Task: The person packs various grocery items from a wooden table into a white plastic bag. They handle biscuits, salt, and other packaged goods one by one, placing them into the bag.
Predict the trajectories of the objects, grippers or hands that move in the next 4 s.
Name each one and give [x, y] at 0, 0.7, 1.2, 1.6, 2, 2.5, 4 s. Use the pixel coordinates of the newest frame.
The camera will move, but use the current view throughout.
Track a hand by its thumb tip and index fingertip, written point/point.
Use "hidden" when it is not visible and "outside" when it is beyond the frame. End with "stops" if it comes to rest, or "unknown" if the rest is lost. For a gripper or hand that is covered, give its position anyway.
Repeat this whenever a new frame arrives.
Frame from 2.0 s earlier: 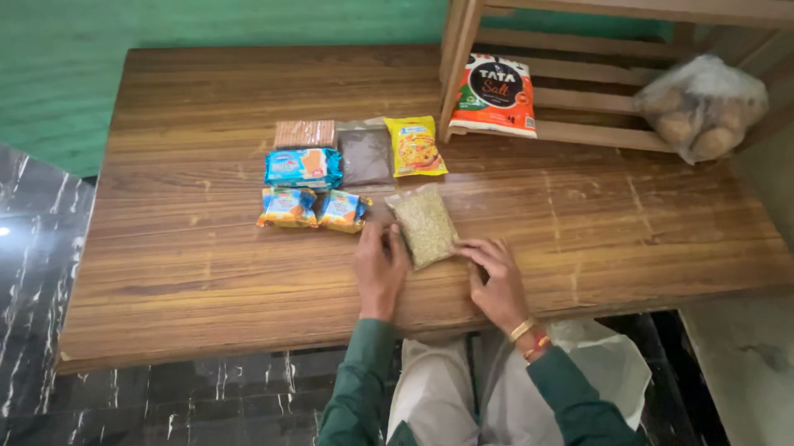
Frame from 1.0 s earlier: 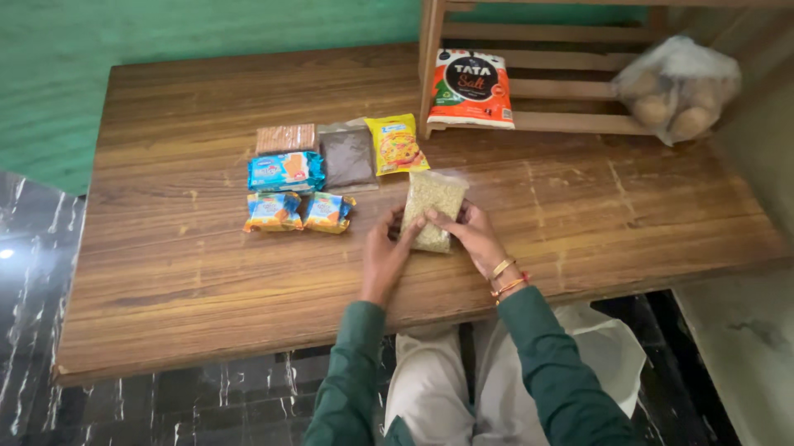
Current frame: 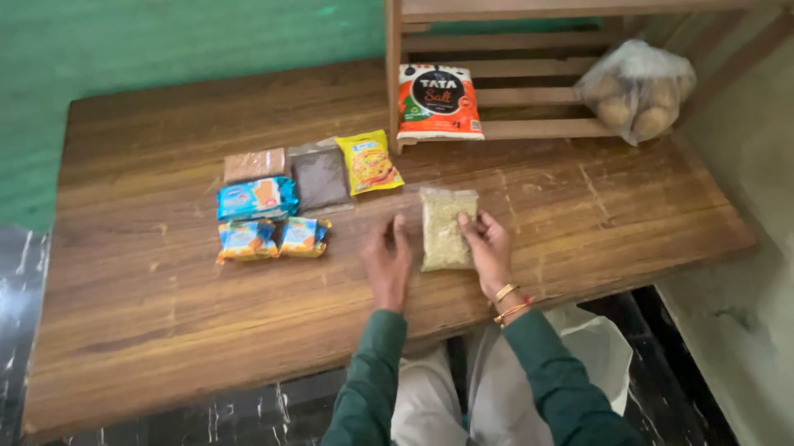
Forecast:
clear packet of pale green seeds: [448, 229] [497, 105] [493, 108] [495, 101] [499, 110] stops
left hand: [400, 219]/[395, 216] [436, 224]/[415, 200] [436, 225]/[415, 198] [436, 226]/[415, 199] [432, 226]/[413, 202] [411, 241]/[406, 240] [252, 214]/[225, 207]
right hand: [461, 218]/[460, 209] [512, 85]/[515, 83] [509, 97]/[522, 80] [479, 111]/[492, 88] [456, 209]/[460, 193] [446, 235]/[442, 227] [439, 241]/[433, 239]

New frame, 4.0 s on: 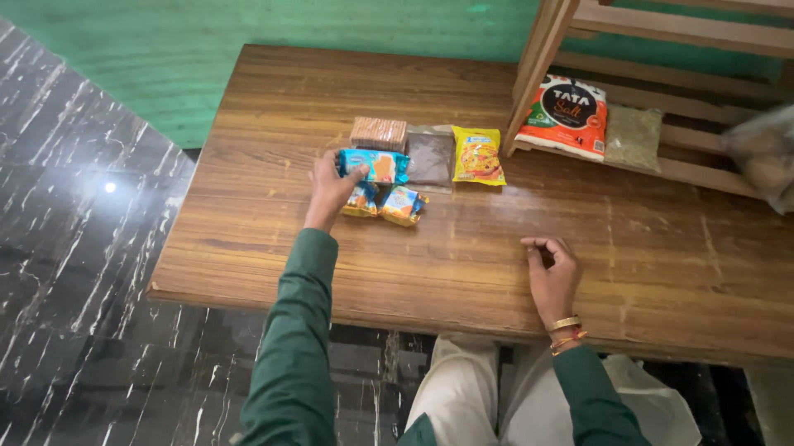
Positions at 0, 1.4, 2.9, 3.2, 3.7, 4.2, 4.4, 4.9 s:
blue Milky biscuit pack: [372, 166] [700, 57] outside outside [659, 7] stops
left hand: [365, 169]/[345, 157] [526, 256]/[518, 230] [524, 252]/[518, 232] [523, 252]/[519, 232] [523, 252]/[519, 232] [501, 253]/[511, 232] [495, 249]/[504, 235] [376, 179]/[375, 164]
right hand: [531, 246]/[526, 242] [682, 94]/[732, 45] [668, 19]/outside [656, 28]/outside [648, 165]/[662, 158] [516, 246]/[518, 242] [511, 248]/[514, 244] [506, 249]/[510, 246]

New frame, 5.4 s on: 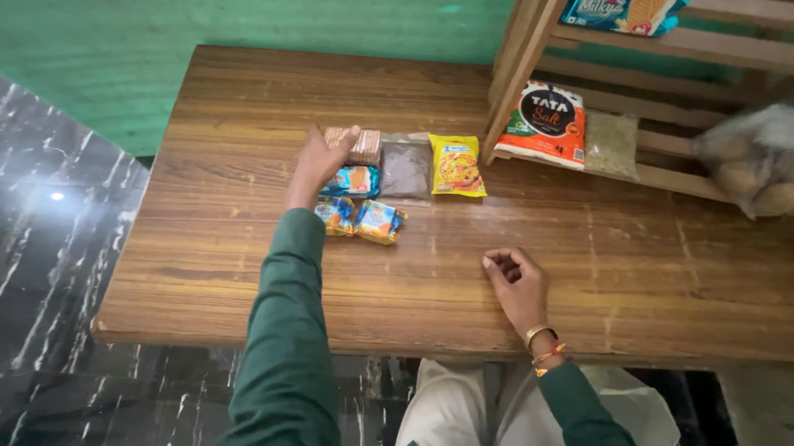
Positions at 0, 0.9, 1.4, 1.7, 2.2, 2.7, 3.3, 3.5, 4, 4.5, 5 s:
clear pack of brown biscuits: [352, 142] [468, 230] [517, 244] [511, 243] [507, 243] [504, 239] [505, 237] [506, 243] [562, 239] outside [744, 16]
left hand: [355, 138]/[311, 120] [463, 232]/[438, 201] [498, 256]/[488, 220] [492, 258]/[496, 226] [484, 243]/[480, 218] [482, 233]/[475, 221] [478, 233]/[476, 217] [479, 236]/[480, 221] [474, 236]/[469, 217] [482, 243]/[474, 225] [484, 245]/[478, 227]
right hand: [488, 260]/[489, 257] [519, 255]/[530, 222] [518, 257]/[545, 225] [515, 258]/[537, 229] [509, 270]/[548, 227] [519, 255]/[534, 232] [518, 255]/[538, 227] [518, 260]/[535, 231] [592, 238]/[601, 210] outside [771, 28]/outside

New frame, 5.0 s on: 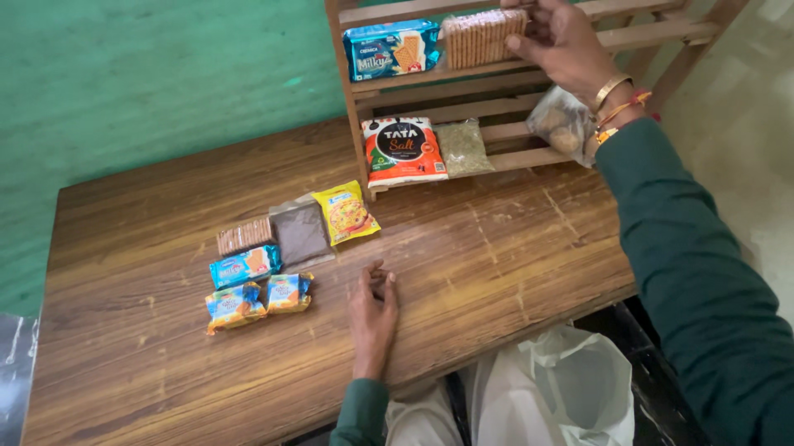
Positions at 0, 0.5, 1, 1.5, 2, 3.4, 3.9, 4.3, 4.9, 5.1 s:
blue Milky biscuit pack: [244, 266] [244, 266] [244, 266] [244, 266] [244, 266] [244, 266] [248, 265] [238, 265] [403, 274] [423, 276]
left hand: [391, 276]/[381, 262] [396, 276]/[384, 262] [396, 277]/[386, 262] [397, 276]/[387, 261] [397, 279]/[386, 264] [242, 272]/[230, 264] [264, 270]/[226, 275] [241, 264]/[211, 255] [402, 275]/[389, 264] [418, 287]/[392, 266]
right hand: [507, 41]/[505, 7] [504, 52]/[509, 8] [498, 57]/[507, 7] [505, 49]/[504, 14] [479, 209]/[493, 190] [415, 304]/[417, 298] [411, 303]/[412, 296] [411, 303]/[412, 296] [438, 284]/[449, 250] [436, 285]/[453, 253]

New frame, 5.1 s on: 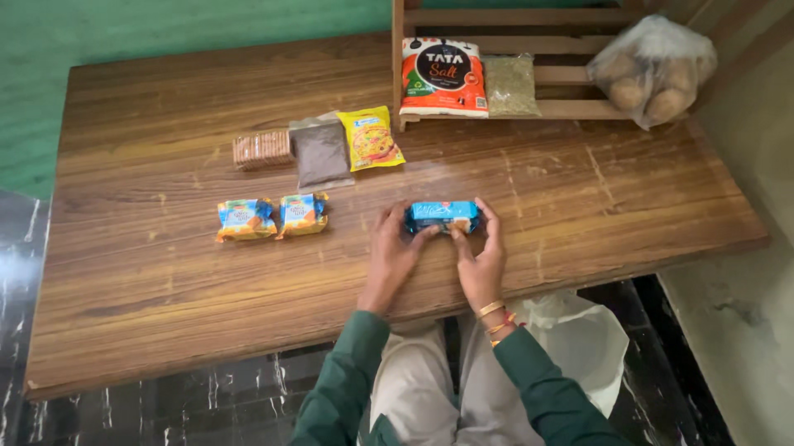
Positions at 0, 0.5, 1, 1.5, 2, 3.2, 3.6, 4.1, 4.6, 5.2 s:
blue Milky biscuit pack: [443, 217] [449, 221] outside outside outside outside stops
left hand: [434, 229]/[410, 203] [435, 232]/[411, 204] [426, 227]/[415, 210] [426, 226]/[416, 210] [426, 225]/[415, 207] [424, 224]/[415, 208] [423, 227]/[416, 208] [423, 230]/[415, 206] [423, 234]/[416, 209] [373, 220]/[374, 203]
right hand: [453, 230]/[477, 199] [459, 237]/[462, 205] [547, 15]/outside outside outside outside [463, 210]/[475, 195] [456, 235]/[456, 230] stops

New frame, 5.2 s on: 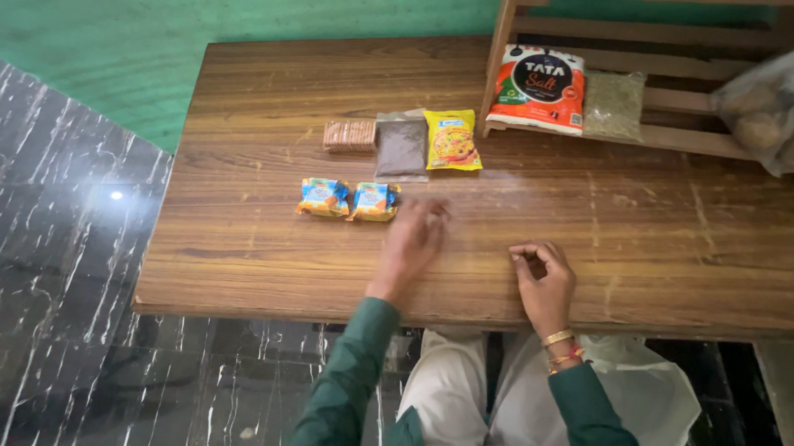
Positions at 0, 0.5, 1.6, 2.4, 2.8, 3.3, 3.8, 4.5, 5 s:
yellow instant noodle packet: [452, 140] [452, 140] [466, 173] [512, 229] [517, 238] [709, 168] outside outside outside
left hand: [438, 221]/[443, 204] [360, 166]/[351, 141] [470, 177]/[444, 161] [501, 224]/[504, 218] [503, 231]/[507, 225] [530, 252]/[527, 233] [536, 251]/[535, 236] [536, 253]/[534, 238] [532, 258]/[537, 239]
right hand: [517, 254]/[516, 250] [514, 254]/[511, 250] [516, 254]/[514, 249] [530, 248]/[555, 223] [533, 266]/[545, 251] [727, 213]/[745, 201] outside outside [585, 223]/[589, 213]

